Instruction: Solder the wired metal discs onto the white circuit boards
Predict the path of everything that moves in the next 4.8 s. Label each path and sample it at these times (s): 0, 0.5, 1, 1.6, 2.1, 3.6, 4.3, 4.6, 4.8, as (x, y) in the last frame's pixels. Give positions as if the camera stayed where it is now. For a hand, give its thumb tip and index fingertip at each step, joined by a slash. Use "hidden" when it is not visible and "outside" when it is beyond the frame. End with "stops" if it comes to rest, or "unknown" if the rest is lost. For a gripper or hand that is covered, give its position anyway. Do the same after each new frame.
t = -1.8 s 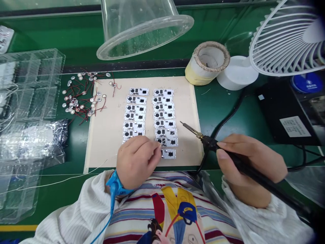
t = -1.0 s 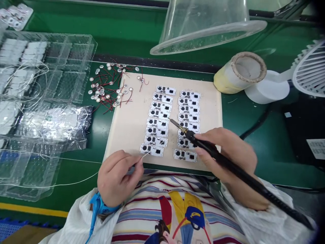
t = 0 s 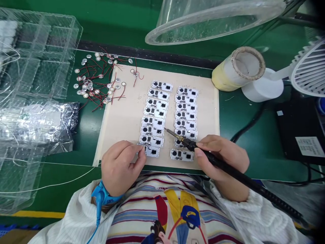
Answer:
black soldering iron: (218, 162) (217, 167) (218, 166) (221, 168) (219, 168) (219, 174) (235, 180) (189, 168) (220, 174)
thin silver solder wire: (71, 181) (71, 180) (72, 181) (70, 183) (71, 182) (70, 188) (60, 194) (40, 221) (36, 221)
left hand: (142, 148)/(145, 151) (143, 147)/(145, 151) (143, 149)/(146, 152) (143, 150)/(144, 153) (144, 150)/(144, 152) (146, 153)/(145, 155) (147, 158)/(148, 160) (156, 170)/(160, 171) (145, 162)/(147, 165)
right hand: (195, 149)/(200, 152) (194, 151)/(198, 155) (195, 151)/(199, 155) (198, 153)/(203, 156) (194, 153)/(200, 157) (195, 158)/(200, 162) (202, 159)/(203, 158) (184, 159)/(173, 157) (200, 158)/(194, 156)

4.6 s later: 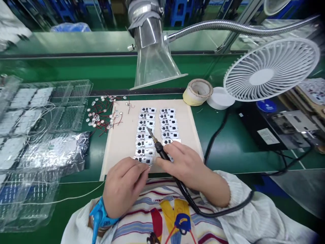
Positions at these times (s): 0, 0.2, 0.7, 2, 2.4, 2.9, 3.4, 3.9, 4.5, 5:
black soldering iron: (170, 164) (189, 164) (192, 169) (234, 127) (209, 140) (206, 143) (203, 144) (202, 147) stops
thin silver solder wire: (76, 197) (71, 203) (75, 202) (93, 186) (97, 180) (99, 178) stops
left hand: (145, 168)/(149, 168) (138, 165)/(140, 167) (139, 161)/(139, 166) (149, 160)/(150, 157) (147, 164)/(146, 163) stops
right hand: (165, 158)/(158, 158) (176, 155)/(171, 154) (176, 158)/(176, 160) (215, 116)/(213, 110) (190, 138)/(195, 138) (186, 141)/(191, 142) (185, 143)/(189, 144) stops

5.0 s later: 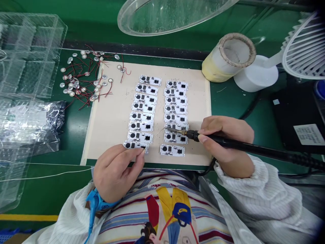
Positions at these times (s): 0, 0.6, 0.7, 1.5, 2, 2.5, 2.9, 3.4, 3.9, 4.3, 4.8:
black soldering iron: (227, 144) (225, 150) (224, 152) (226, 145) (227, 148) (230, 150) (198, 173) (254, 173) (256, 172) (255, 173) (259, 178)
thin silver solder wire: (65, 173) (64, 173) (64, 173) (65, 173) (63, 174) (63, 175) (28, 190) (61, 179) (93, 162) (96, 160) (97, 160)
left hand: (141, 152)/(141, 152) (141, 152)/(141, 151) (141, 153)/(142, 151) (142, 150)/(143, 150) (142, 150)/(144, 149) (143, 149)/(143, 149) (140, 170)/(145, 171) (153, 160)/(154, 162) (164, 144)/(163, 147) (166, 144)/(164, 146) (166, 145)/(166, 148)
right hand: (198, 135)/(204, 139) (196, 141)/(201, 144) (196, 141)/(200, 146) (197, 138)/(202, 140) (195, 139)/(200, 143) (196, 138)/(201, 144) (186, 153)/(173, 151) (222, 155)/(218, 149) (224, 153)/(232, 152) (224, 154)/(232, 154) (225, 157)/(235, 158)

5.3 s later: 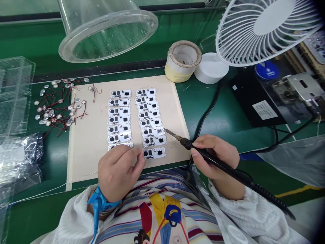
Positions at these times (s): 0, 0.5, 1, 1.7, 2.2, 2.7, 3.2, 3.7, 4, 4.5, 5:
black soldering iron: (216, 161) (218, 164) (217, 166) (215, 166) (216, 167) (216, 168) (216, 169) (221, 173) (219, 174) (222, 177) (219, 177)
thin silver solder wire: (68, 182) (69, 183) (70, 183) (69, 184) (69, 184) (71, 184) (71, 185) (73, 185) stops
left hand: (142, 151)/(140, 154) (142, 153)/(141, 156) (141, 152)/(141, 155) (143, 152)/(142, 155) (144, 152)/(143, 155) (144, 153)/(143, 157) (145, 152)/(144, 156) (146, 157)/(145, 160) stops
right hand: (192, 150)/(196, 149) (194, 152)/(198, 151) (193, 152)/(196, 153) (191, 153)/(195, 154) (193, 154)/(196, 154) (193, 154)/(196, 155) (192, 155)/(195, 156) (196, 159)/(200, 159) (196, 159)/(199, 160) (199, 161)/(202, 164) (196, 161)/(200, 164)

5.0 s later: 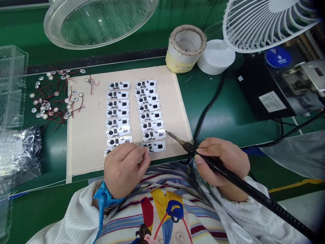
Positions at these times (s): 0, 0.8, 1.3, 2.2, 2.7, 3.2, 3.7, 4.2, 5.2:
black soldering iron: (221, 170) (224, 171) (223, 173) (223, 179) (223, 180) (220, 185) (216, 161) (211, 138) (199, 123)
thin silver solder wire: (71, 177) (72, 177) (72, 176) (73, 179) (72, 181) (72, 181) (44, 203) outside (22, 207)
left hand: (147, 150)/(146, 153) (149, 149)/(147, 154) (148, 150)/(147, 155) (150, 153)/(148, 156) (150, 152)/(149, 155) (150, 152)/(150, 156) (148, 160)/(149, 163) (122, 166)/(127, 167) (113, 169)/(110, 170)
right hand: (197, 154)/(201, 157) (199, 155)/(203, 157) (199, 157)/(202, 161) (199, 162)/(202, 164) (198, 162)/(201, 165) (196, 164)/(199, 168) unknown

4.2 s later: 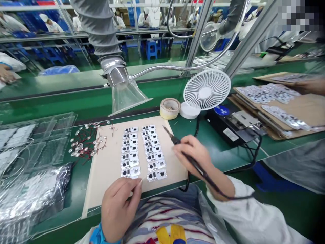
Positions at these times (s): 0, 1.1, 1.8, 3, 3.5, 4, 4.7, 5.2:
black soldering iron: (191, 159) (182, 151) (175, 159) (174, 162) (176, 161) (175, 162) (172, 169) (174, 168)
thin silver solder wire: (74, 220) (70, 219) (81, 213) (83, 211) stops
left hand: (138, 183)/(142, 184) (128, 193)/(127, 192) (132, 192)/(131, 193) (134, 190)/(134, 191) (134, 190)/(134, 190) (134, 189)/(134, 189) (135, 189)/(135, 189) (134, 188)/(136, 187)
right hand: (177, 150)/(173, 148) (170, 151)/(170, 143) (165, 161)/(165, 161) (165, 164)/(163, 164) (166, 162)/(165, 162) (166, 164)/(164, 164) (164, 172)/(162, 172) (165, 169)/(164, 171)

